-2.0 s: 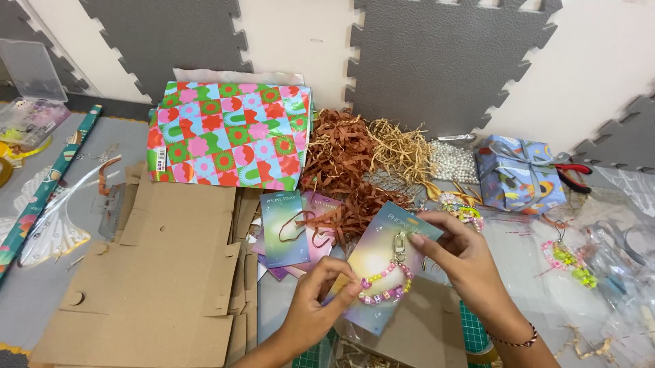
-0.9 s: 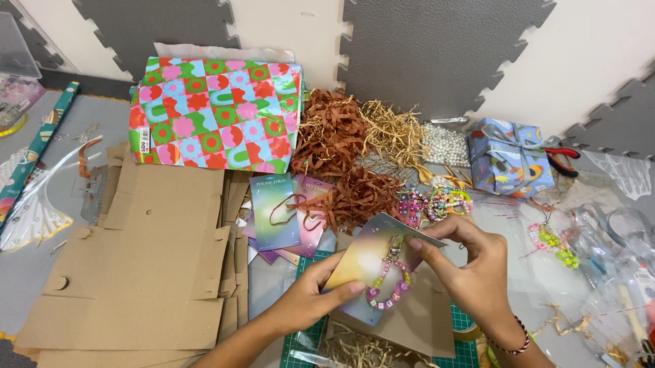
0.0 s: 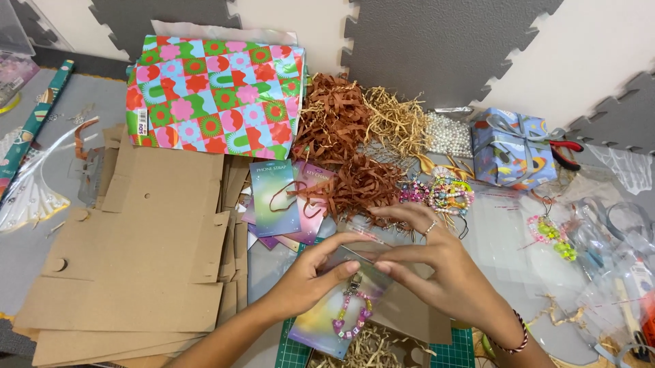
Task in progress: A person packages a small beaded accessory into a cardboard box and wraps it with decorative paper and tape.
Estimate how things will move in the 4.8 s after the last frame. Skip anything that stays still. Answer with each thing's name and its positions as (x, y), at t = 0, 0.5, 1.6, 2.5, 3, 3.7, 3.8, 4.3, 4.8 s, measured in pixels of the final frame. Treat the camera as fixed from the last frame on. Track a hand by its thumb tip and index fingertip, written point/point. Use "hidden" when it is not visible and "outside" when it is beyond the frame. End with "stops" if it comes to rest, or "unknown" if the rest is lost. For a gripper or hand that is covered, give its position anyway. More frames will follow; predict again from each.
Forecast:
beaded strap on a pastel card in a clear sleeve: (344, 300) (335, 296) (352, 290) (346, 290) (350, 271) (354, 290) (353, 295) (421, 255) (422, 263)
small lidded cardboard box with shredded paper filling: (387, 332) (387, 332) (387, 332) (387, 332) (387, 332) (387, 332) (387, 332) (380, 336) (370, 265)
left hand: (356, 263)/(369, 238) (348, 253)/(360, 244) (332, 251)/(333, 249) (325, 242)/(331, 237) (326, 241)/(311, 232) (345, 259)/(341, 233) (347, 261)/(344, 233) (339, 266)/(320, 271) (314, 213)/(303, 229)
right hand: (379, 265)/(364, 261) (375, 274)/(377, 233) (398, 248)/(399, 243) (396, 255)/(381, 256) (391, 254)/(388, 213) (388, 256)/(378, 243) (387, 261)/(374, 243) (481, 246)/(484, 249) (481, 251)/(488, 249)

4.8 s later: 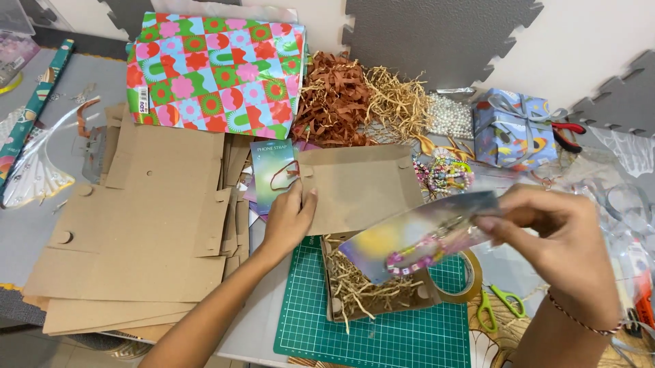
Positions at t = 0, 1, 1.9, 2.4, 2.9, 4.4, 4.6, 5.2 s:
beaded strap on a pastel card in a clear sleeve: (420, 237) (372, 269) (402, 257) (361, 276) (365, 272) (360, 274) stops
left hand: (314, 191)/(303, 207) (315, 195)/(312, 194) (315, 193)/(310, 204) (312, 189)/(299, 204) (312, 190)/(304, 200) (312, 189)/(306, 197) stops
right hand: (478, 225)/(484, 223) (406, 249)/(397, 245) (449, 252)/(474, 258) (401, 263)/(395, 245) (391, 255)/(394, 261) (411, 264)/(406, 283) (392, 264)/(391, 273) (398, 286)/(330, 280)

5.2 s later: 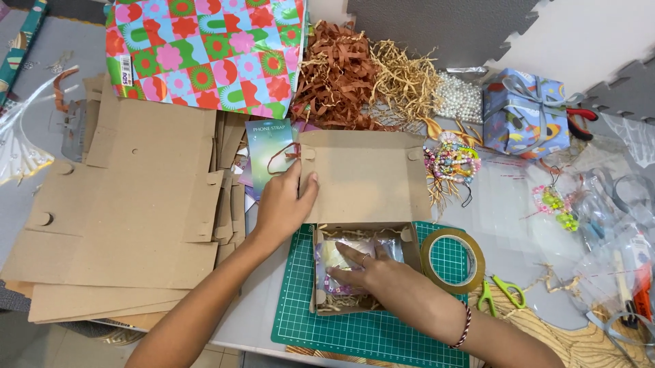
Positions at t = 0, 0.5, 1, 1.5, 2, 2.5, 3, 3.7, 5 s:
beaded strap on a pastel card in a clear sleeve: (358, 264) (358, 262) (392, 280) stops
small lidded cardboard box with shredded paper filling: (364, 225) (364, 225) (370, 225) (383, 241) (372, 250) (372, 252) (373, 259) (374, 245) (378, 236)
left hand: (313, 176)/(307, 182) (312, 177)/(307, 180) (317, 175)/(313, 159) (358, 185)/(366, 172) (410, 179)/(430, 175) (415, 200)/(407, 207) (430, 208)/(405, 207) (420, 204)/(417, 194) (430, 190)/(421, 187)
right hand: (400, 279)/(330, 270) (355, 297)/(326, 289) (462, 159)/(465, 160) (440, 177)/(443, 163) (441, 187)/(438, 180) (427, 194)/(422, 191) (436, 208)/(436, 215) (433, 195)/(435, 198) (439, 185)/(441, 193)

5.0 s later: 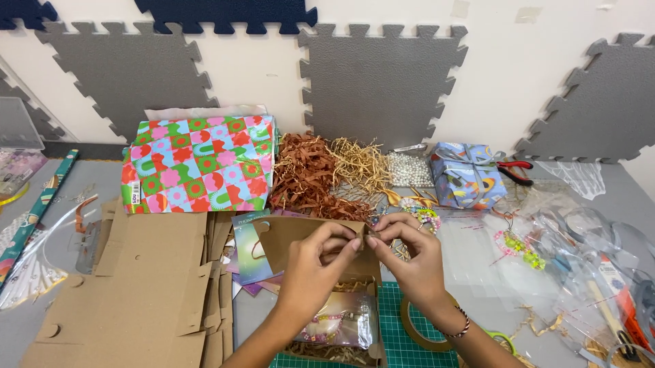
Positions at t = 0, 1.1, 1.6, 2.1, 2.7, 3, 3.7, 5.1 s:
small lidded cardboard box with shredded paper filling: (330, 289) (327, 285) (328, 271) (329, 271) (331, 271) (328, 273) (322, 264) (341, 267)
left hand: (360, 243)/(357, 242) (363, 249)/(358, 220) (367, 252)/(354, 212) (377, 263)/(371, 222) (361, 234)/(352, 221) (362, 234)/(359, 229) (351, 226)/(350, 224) (297, 223)/(289, 207)
right hand: (371, 239)/(374, 245) (372, 234)/(370, 238) (366, 235)/(366, 219) (372, 233)/(369, 223) (376, 230)/(373, 231) (368, 232)/(373, 229) (369, 230)/(375, 221) (394, 219)/(406, 239)

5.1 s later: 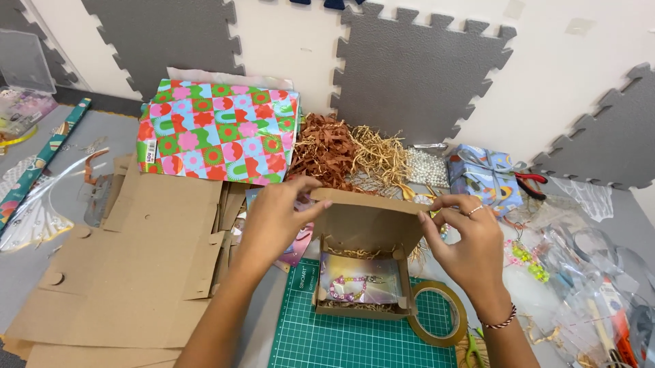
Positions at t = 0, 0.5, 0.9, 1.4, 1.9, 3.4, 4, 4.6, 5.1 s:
small lidded cardboard box with shredded paper filling: (365, 256) (380, 260) (391, 263) (391, 264) (388, 268) stops
left hand: (328, 206)/(319, 188) (372, 222)/(362, 220) (373, 242)/(382, 229) (380, 236)/(384, 222) (372, 225)/(377, 220) (384, 224)/(382, 224) (387, 230)/(384, 224) (386, 225)/(388, 221) (388, 228)/(385, 225)
right hand: (425, 215)/(434, 237) (383, 243)/(384, 224) (398, 240)/(401, 216) (395, 238)/(401, 239) (399, 245)/(406, 249) (392, 241)/(407, 248) (391, 236)/(392, 238) (395, 232)/(393, 233) (400, 232)/(392, 247)

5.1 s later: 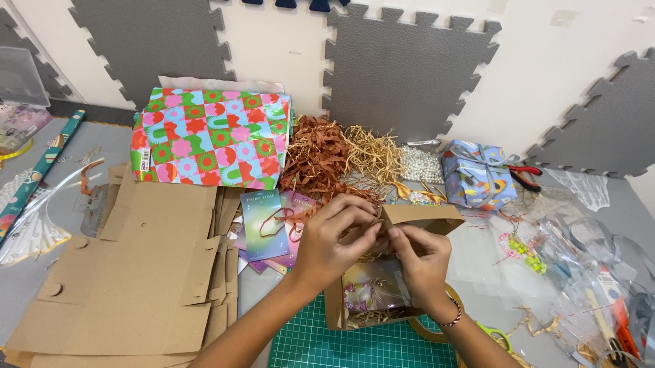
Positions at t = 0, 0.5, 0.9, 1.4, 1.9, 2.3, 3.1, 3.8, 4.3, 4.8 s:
small lidded cardboard box with shredded paper filling: (384, 267) (382, 267) (380, 269) (383, 263) (387, 264) (389, 266) (388, 268) (383, 267) (366, 257) (363, 263)
left hand: (378, 225)/(374, 222) (378, 228)/(378, 223) (371, 231)/(374, 224) (374, 229)/(367, 218) (373, 227)/(361, 229) (370, 229)/(362, 238) (367, 240)/(358, 245) (363, 229)/(352, 240) (320, 219)/(311, 224) (310, 230)/(345, 212)
right hand: (391, 228)/(384, 244) (385, 224)/(383, 231) (386, 226)/(382, 231) (385, 229)/(383, 231) (382, 234)/(382, 234) (382, 237)/(383, 239) (373, 240)/(369, 224) (378, 240)/(375, 253) (407, 241)/(413, 190) (429, 244)/(404, 223)

